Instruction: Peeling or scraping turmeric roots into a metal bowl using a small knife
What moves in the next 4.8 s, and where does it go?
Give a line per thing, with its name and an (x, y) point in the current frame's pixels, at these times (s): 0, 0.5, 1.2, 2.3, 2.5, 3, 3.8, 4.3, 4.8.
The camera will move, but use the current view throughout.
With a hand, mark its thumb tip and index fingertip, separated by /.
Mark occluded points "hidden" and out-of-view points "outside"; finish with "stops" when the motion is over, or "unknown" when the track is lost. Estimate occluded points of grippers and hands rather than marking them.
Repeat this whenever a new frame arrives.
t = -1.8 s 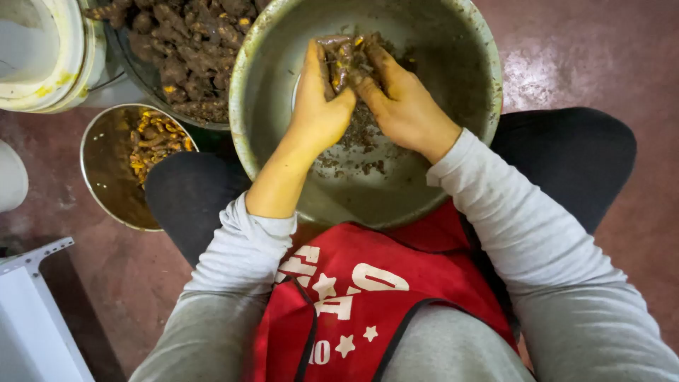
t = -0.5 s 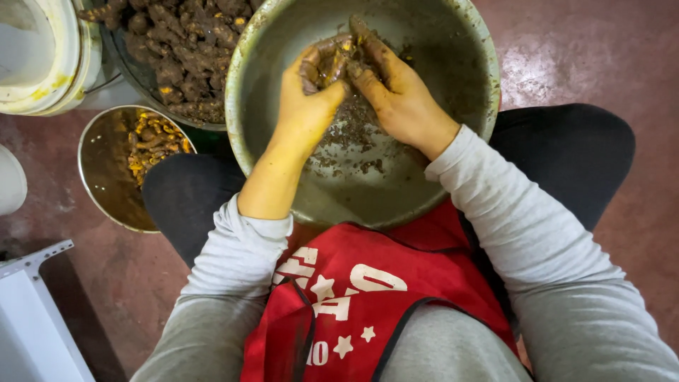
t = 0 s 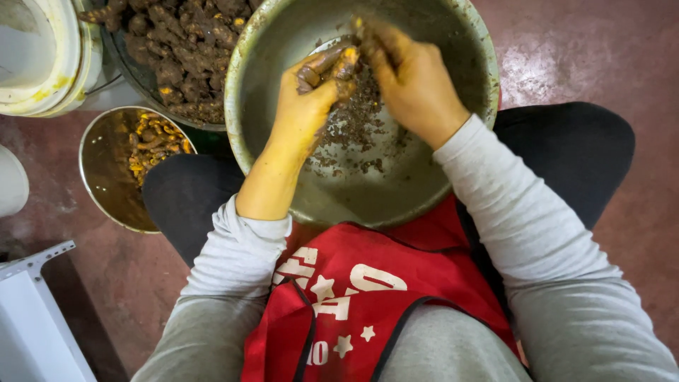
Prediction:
small knife: (367, 45) (361, 54) (360, 49) (373, 54) (371, 52) (370, 56) (402, 34) (410, 66) (404, 68)
knobby turmeric root: (342, 65) (336, 58) (336, 61) (326, 61) (324, 63) (322, 62) (75, 100) hidden hidden
left hand: (356, 78)/(356, 51) (338, 92)/(350, 49) (326, 88)/(333, 52) (341, 70)/(337, 49) (342, 69)/(337, 48) (337, 67)/(334, 50) (105, 67)/(82, 84) (186, 70)/(174, 44) (354, 48)/(368, 29)
right hand: (371, 49)/(362, 22) (362, 72)/(349, 55) (360, 62)/(350, 36) (374, 72)/(356, 43) (372, 62)/(351, 40) (368, 69)/(348, 48) (399, 46)/(395, 22) (414, 75)/(421, 62) (405, 79)/(418, 76)

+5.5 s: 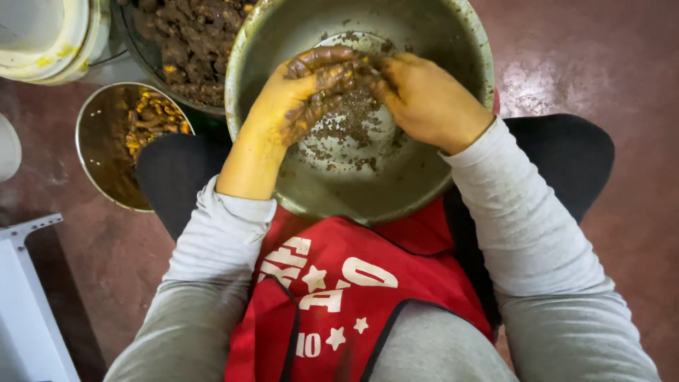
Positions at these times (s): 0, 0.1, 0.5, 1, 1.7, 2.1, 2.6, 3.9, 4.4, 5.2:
small turmeric piece: (354, 70) (353, 67) (357, 75) (357, 79) (362, 84) (363, 86) (354, 80) (353, 80) (356, 81) (351, 77)
left hand: (343, 75)/(347, 53) (343, 74)/(346, 52) (352, 72)/(355, 58) (353, 73)/(357, 57) (354, 83)/(358, 69) (355, 81)/(355, 67) (348, 78)/(358, 63) (354, 76)/(366, 66) (354, 77)/(363, 67) (352, 69)/(355, 59)
right hand: (364, 81)/(367, 71) (374, 70)/(373, 66) (364, 93)/(391, 71) (362, 95)/(387, 76) (361, 100)/(389, 79) (358, 99)/(385, 77) (357, 97)/(380, 84) (359, 94)/(378, 83) (365, 97)/(383, 79) (365, 90)/(387, 76)

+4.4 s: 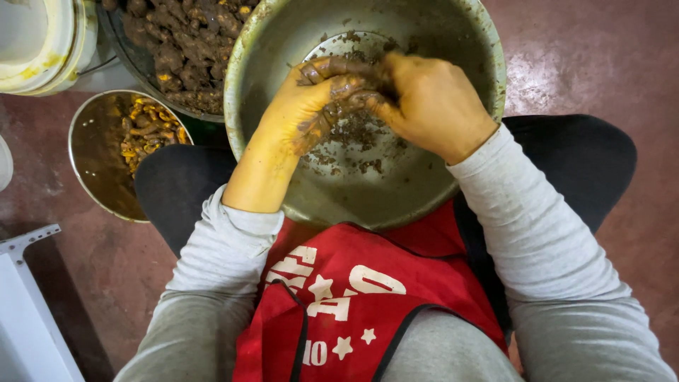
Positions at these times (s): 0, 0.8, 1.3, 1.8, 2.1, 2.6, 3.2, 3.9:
right hand: (369, 101)/(388, 81) (369, 94)/(391, 79) (369, 92)/(391, 81) (355, 102)/(390, 84) (368, 97)/(395, 72) (366, 102)/(394, 77) (366, 105)/(393, 84) (364, 98)/(392, 82)

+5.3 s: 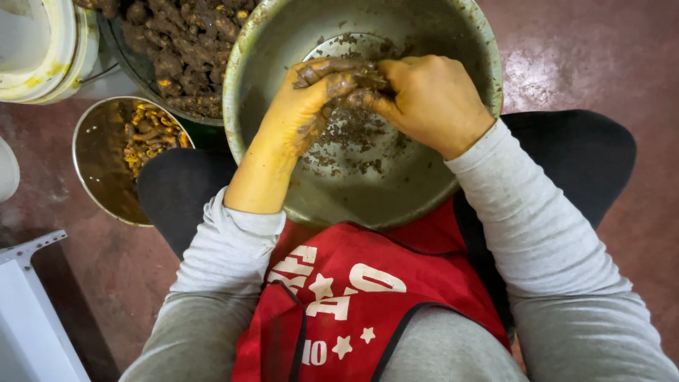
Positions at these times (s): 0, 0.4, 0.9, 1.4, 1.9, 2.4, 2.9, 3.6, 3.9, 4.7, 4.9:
small knife: (376, 77) (376, 76) (376, 75) (371, 79) (378, 77) (378, 79) (371, 78) (370, 57) (365, 65) (369, 61) (367, 59)
small turmeric piece: (355, 84) (362, 86) (363, 87) (354, 84) (362, 82) (362, 84) (355, 83) (351, 67) (348, 67) (346, 63) (350, 57)
left hand: (353, 80)/(360, 64) (355, 85)/(364, 66) (358, 82)/(361, 71) (356, 78)/(360, 65) (355, 82)/(359, 67) (355, 81)/(359, 68) (353, 81)/(355, 71) (348, 71)/(345, 48) (343, 70)/(337, 53) (352, 74)/(336, 57) (354, 74)/(338, 60)
right hand: (364, 98)/(391, 81) (360, 102)/(392, 80) (346, 110)/(392, 77) (362, 98)/(389, 80) (362, 98)/(389, 71) (361, 99)/(394, 78) (365, 96)/(391, 81) (371, 78)/(389, 77) (365, 84)/(370, 81) (366, 72)/(355, 43) (367, 75)/(357, 33)

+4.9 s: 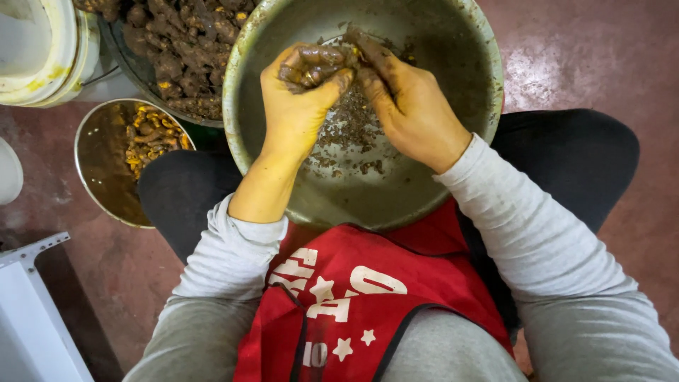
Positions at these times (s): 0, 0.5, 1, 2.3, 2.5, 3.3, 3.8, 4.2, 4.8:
small knife: (364, 59) (364, 60) (365, 59) (361, 63) (363, 56) (363, 59) (356, 109) (357, 115) (362, 93)
small turmeric piece: (347, 57) (343, 64) (343, 63) (348, 66) (353, 63) (350, 68) (84, 141) hidden hidden
left hand: (352, 75)/(335, 61) (351, 77)/(318, 58) (350, 82)/(326, 58) (344, 70)/(338, 51) (349, 73)/(340, 55) (347, 75)/(345, 54) (121, 132)/(98, 140) (149, 49)/(109, 22) (122, 9)/outside
right hand: (364, 75)/(354, 33) (364, 73)/(350, 43) (362, 76)/(349, 48) (363, 82)/(349, 39) (363, 69)/(350, 32) (368, 76)/(354, 69) (358, 125)/(354, 95) (363, 129)/(370, 109) (361, 120)/(366, 92)

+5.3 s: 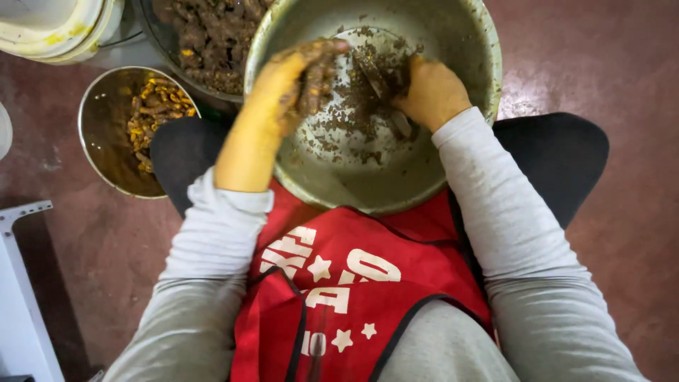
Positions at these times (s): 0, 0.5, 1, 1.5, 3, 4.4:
small knife: (376, 81) (386, 81) (380, 91) (356, 111) (381, 75) (368, 108)
long turmeric root: (315, 79) (326, 76) (345, 71) (346, 69) (352, 59) (350, 50)
left hand: (320, 49)/(339, 47) (321, 46)/(346, 40) (309, 29)/(363, 41) (303, 21)/(365, 48) (324, 32)/(334, 23) (310, 17)/(367, 35)
right hand: (393, 103)/(415, 79) (397, 99)/(405, 90) (390, 128)/(387, 92) (366, 148)/(357, 115) (390, 117)/(391, 101) (376, 139)/(369, 108)

